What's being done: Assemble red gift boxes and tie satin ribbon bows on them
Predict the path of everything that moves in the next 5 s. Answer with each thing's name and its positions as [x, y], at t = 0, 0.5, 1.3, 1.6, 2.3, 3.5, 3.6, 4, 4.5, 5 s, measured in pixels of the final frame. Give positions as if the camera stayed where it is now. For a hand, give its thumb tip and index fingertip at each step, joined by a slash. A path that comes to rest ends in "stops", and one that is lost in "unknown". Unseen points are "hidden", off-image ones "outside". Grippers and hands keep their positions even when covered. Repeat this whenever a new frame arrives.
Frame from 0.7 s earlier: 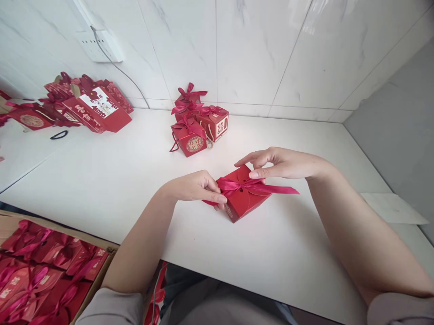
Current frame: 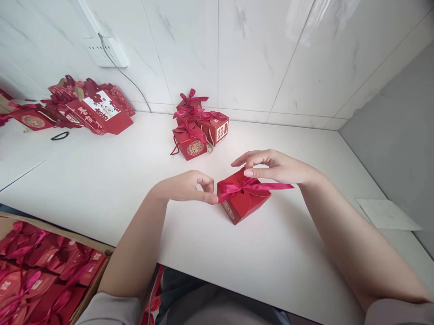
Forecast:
red gift box with satin ribbon bow: [243, 195] [243, 196] [231, 195] [230, 195] [228, 196] [225, 208] [226, 209] [228, 208] [232, 208] [236, 208]
left hand: [221, 201]/[212, 199] [236, 187]/[229, 187] [231, 181]/[209, 187] [229, 180]/[212, 187] [220, 183]/[212, 186] [219, 186]/[209, 193] [219, 186]/[210, 193] [226, 187]/[217, 194] [228, 198]/[226, 199] [231, 201]/[231, 202]
right hand: [245, 175]/[254, 181] [253, 158]/[253, 162] [257, 202]/[285, 204] [260, 204]/[282, 210] [263, 199]/[256, 190] [236, 242]/[220, 237] [253, 245]/[236, 240] [259, 246]/[243, 237] [263, 257]/[247, 246] [256, 243]/[244, 243]

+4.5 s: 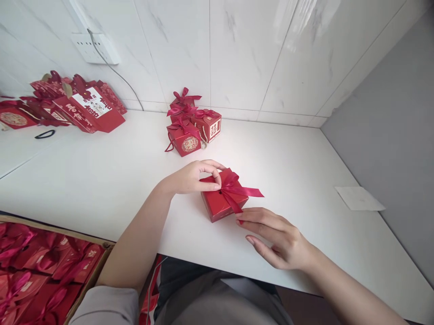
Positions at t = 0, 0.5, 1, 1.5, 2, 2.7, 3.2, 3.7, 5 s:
left hand: [221, 187]/[219, 189] [224, 190]/[224, 192] [226, 187]/[225, 189] [226, 219]/[229, 191] [223, 217]/[228, 190] [229, 188]/[223, 189] [229, 190]/[223, 191] [229, 189]/[224, 192] [223, 207]/[222, 196]
right hand: [254, 238]/[239, 227] [247, 225]/[236, 225] [262, 205]/[257, 216] [259, 212]/[260, 226] [241, 227]/[240, 241] [262, 209]/[267, 208] [205, 227]/[207, 213] [214, 225]/[204, 224] [244, 183]/[242, 191]

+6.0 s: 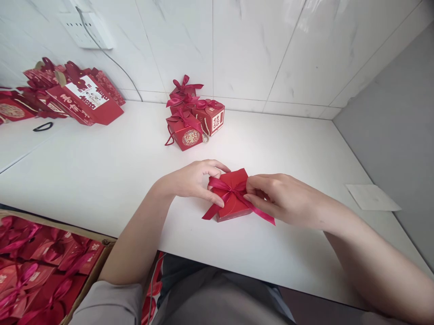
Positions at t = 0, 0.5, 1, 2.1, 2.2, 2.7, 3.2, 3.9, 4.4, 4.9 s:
red gift box with satin ribbon bow: [233, 195] [234, 195] [235, 195] [234, 195] [234, 194] [236, 200] [236, 205] [239, 206] [236, 211] [234, 208]
left hand: [226, 207]/[221, 194] [225, 208]/[222, 194] [225, 208]/[220, 195] [220, 217]/[201, 220] [223, 221]/[204, 223] [218, 220]/[210, 226] [215, 230]/[210, 228] [228, 205]/[225, 195] [224, 200]/[212, 205] [223, 198]/[201, 202]
right hand: [250, 195]/[264, 205] [259, 207]/[287, 220] [277, 221]/[286, 237] [249, 192]/[256, 198] [248, 191]/[257, 198] [251, 190]/[265, 198] [247, 197]/[262, 201] [252, 197]/[261, 201] [250, 198]/[264, 203] [251, 198]/[266, 203]

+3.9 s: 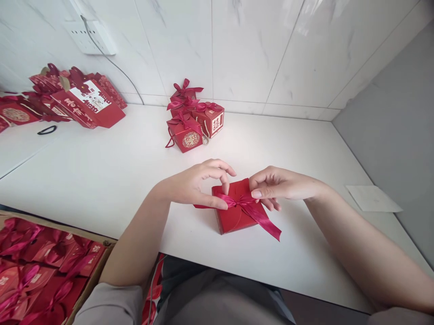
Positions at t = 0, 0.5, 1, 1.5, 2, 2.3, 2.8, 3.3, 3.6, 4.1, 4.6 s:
red gift box with satin ribbon bow: [239, 207] [236, 212] [233, 209] [231, 203] [228, 202] [222, 190] [217, 204] [217, 204] [216, 205] [226, 208] [230, 210]
left hand: [228, 206]/[224, 196] [224, 202]/[212, 206] [223, 200]/[201, 204] [218, 194]/[198, 199] [221, 186]/[208, 197] [218, 175]/[199, 185] [218, 192]/[206, 185] [190, 193]/[186, 206] [201, 212]/[194, 232] [204, 215]/[197, 233] [220, 241]/[220, 241]
right hand: [251, 198]/[261, 202] [249, 199]/[263, 204] [250, 199]/[265, 204] [250, 192]/[267, 195] [230, 209]/[228, 207] [220, 206]/[218, 212] [222, 248]/[218, 259] [237, 179]/[233, 185] [229, 195]/[234, 195] [232, 179]/[230, 196] [255, 195]/[221, 170]

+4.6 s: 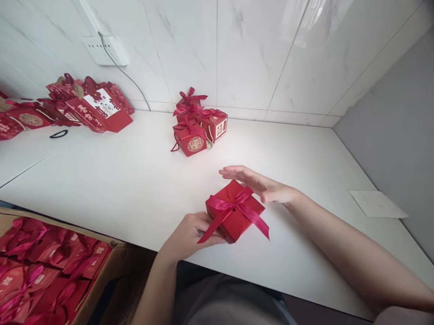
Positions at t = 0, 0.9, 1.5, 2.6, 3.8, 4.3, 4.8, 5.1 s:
red gift box with satin ribbon bow: [235, 211] [229, 184] [226, 169] [209, 182] [207, 182] [209, 180] [214, 186] [216, 185]
right hand: [260, 195]/[226, 172] [233, 167]/[235, 157] [231, 182]/[239, 150] [237, 174]/[233, 162] [220, 175]/[240, 183] [227, 184]/[240, 190] [239, 199]/[246, 209] [232, 195]/[238, 206]

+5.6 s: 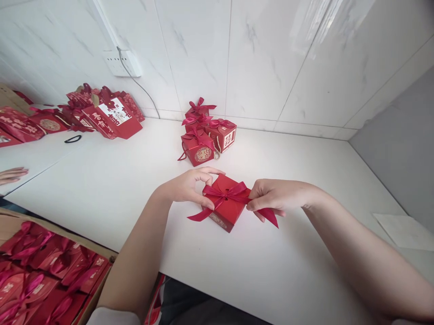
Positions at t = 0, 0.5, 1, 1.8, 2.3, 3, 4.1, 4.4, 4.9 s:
red gift box with satin ribbon bow: [227, 202] [229, 203] [229, 203] [231, 200] [231, 200] [234, 198] stops
left hand: [215, 209]/[207, 197] [218, 210]/[211, 198] [218, 214]/[215, 197] [218, 210]/[215, 196] [218, 210]/[220, 196] [221, 203]/[226, 172] [226, 213]/[228, 220] [224, 214]/[218, 225] [220, 217]/[220, 222]
right hand: [251, 209]/[264, 226] [253, 217]/[270, 232] [269, 215]/[264, 211] [262, 210]/[261, 215] [263, 213]/[257, 214] [255, 169]/[248, 174] [250, 180]/[256, 192] [250, 179]/[260, 191] [248, 173]/[260, 191]

